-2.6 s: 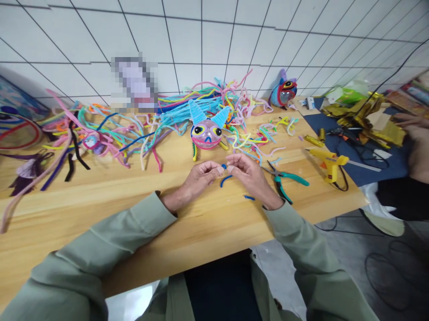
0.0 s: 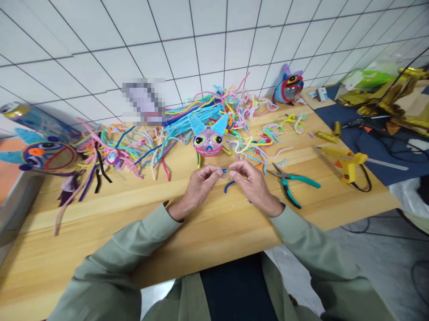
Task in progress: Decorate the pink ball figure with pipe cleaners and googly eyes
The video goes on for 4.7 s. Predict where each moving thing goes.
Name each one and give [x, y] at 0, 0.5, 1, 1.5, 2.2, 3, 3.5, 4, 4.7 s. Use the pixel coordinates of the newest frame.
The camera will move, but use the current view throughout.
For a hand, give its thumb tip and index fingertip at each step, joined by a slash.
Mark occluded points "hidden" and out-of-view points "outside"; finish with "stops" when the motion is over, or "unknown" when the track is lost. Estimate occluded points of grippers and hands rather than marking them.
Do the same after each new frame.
tiny bent blue pipe cleaner piece: [225, 170] [210, 150] hidden hidden hidden hidden hidden hidden hidden
left hand: [225, 170]/[223, 176] [212, 150]/[209, 158] [208, 136]/[208, 140] [207, 136]/[207, 141] [210, 136]/[208, 141] [210, 138]/[214, 139] [205, 133]/[206, 134] [203, 138]/[192, 127] [207, 141]/[198, 128]
right hand: [230, 172]/[229, 171] [228, 160]/[229, 154] [215, 150]/[216, 136] [216, 150]/[215, 139] [214, 150]/[214, 140] [217, 151]/[214, 140] [217, 151]/[214, 141] [213, 149]/[217, 133] [211, 154]/[217, 136]

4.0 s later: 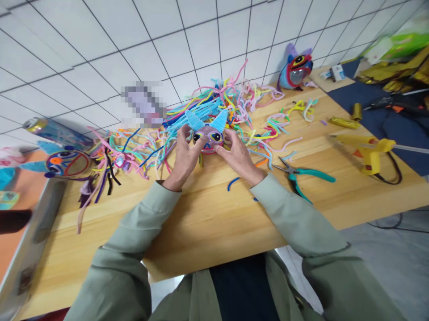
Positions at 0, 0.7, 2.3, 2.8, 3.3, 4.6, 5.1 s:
pink ball figure with blue ears: [208, 139] [202, 144] [204, 146] [206, 145] [208, 147] [211, 167] [213, 173]
short blue pipe cleaner piece: [255, 200] hidden hidden hidden hidden [258, 202] [255, 188]
left hand: [202, 137]/[190, 126] [206, 139]/[197, 127] [206, 147]/[197, 133] [214, 151]/[197, 132] [216, 154]/[200, 137] [223, 173]/[206, 149] [227, 180]/[212, 155]
right hand: [213, 147]/[217, 129] [211, 152]/[216, 133] [214, 152]/[218, 137] [219, 151]/[221, 135] [219, 148]/[220, 135] [261, 195]/[260, 196] [254, 190]/[249, 185]

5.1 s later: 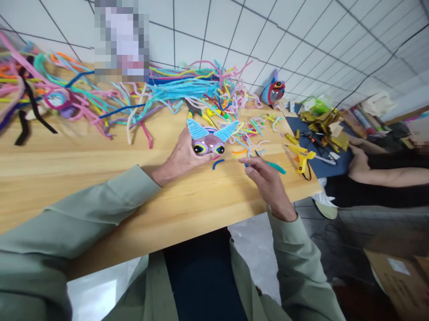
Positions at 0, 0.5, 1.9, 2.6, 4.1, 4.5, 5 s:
short blue pipe cleaner piece: [246, 164] [230, 146] [231, 144] [230, 150] stops
right hand: [243, 167]/[238, 164] [228, 144]/[227, 143] [232, 142]/[230, 145] [224, 150]/[225, 151] stops

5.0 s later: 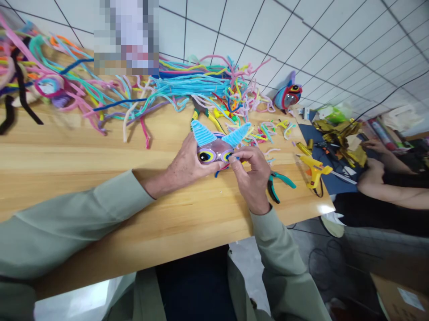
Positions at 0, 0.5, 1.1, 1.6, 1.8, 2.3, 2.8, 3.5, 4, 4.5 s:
left hand: [225, 164]/[215, 134] [226, 164]/[214, 135] [222, 156]/[209, 135] [217, 153]/[204, 139] [219, 152]/[207, 138] [216, 151]/[206, 137] [214, 148]/[208, 137] [214, 150]/[202, 141] [214, 151]/[203, 139] [213, 150]/[206, 139]
right hand: [232, 155]/[233, 159] [231, 156]/[231, 160] [229, 158]/[232, 160] [228, 164]/[230, 154] [224, 157]/[229, 144] [222, 155]/[226, 147] stops

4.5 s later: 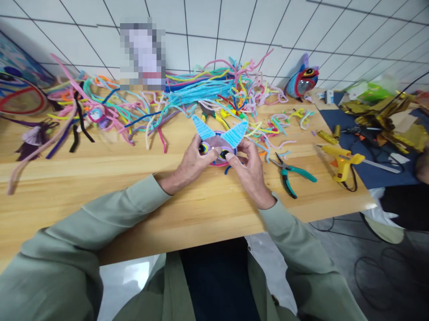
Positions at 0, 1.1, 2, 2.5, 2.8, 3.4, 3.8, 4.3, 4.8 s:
left hand: [220, 148]/[213, 139] [227, 156]/[214, 140] [219, 144]/[215, 137] [222, 147]/[210, 136] [228, 159]/[214, 138] unknown
right hand: [225, 153]/[233, 144] [226, 153]/[234, 145] [227, 153]/[234, 146] [238, 147]/[234, 140] [238, 147]/[235, 140] [242, 144]/[239, 141] [250, 142]/[242, 139] [235, 150]/[238, 136] [229, 151]/[234, 136]

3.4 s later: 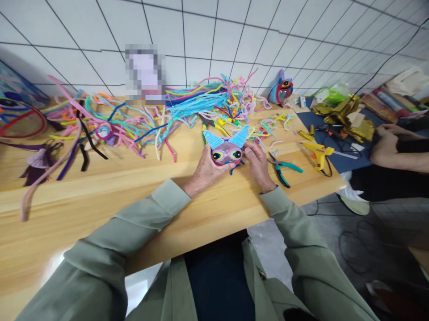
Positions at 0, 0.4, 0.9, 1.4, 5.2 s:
pink ball figure with blue ears: [227, 154] [225, 152] [224, 151] [226, 151] [216, 127]
right hand: [244, 148]/[239, 146] [251, 146]/[241, 144] [239, 154]/[238, 142] [232, 155]/[234, 142] [221, 131]/[220, 119]

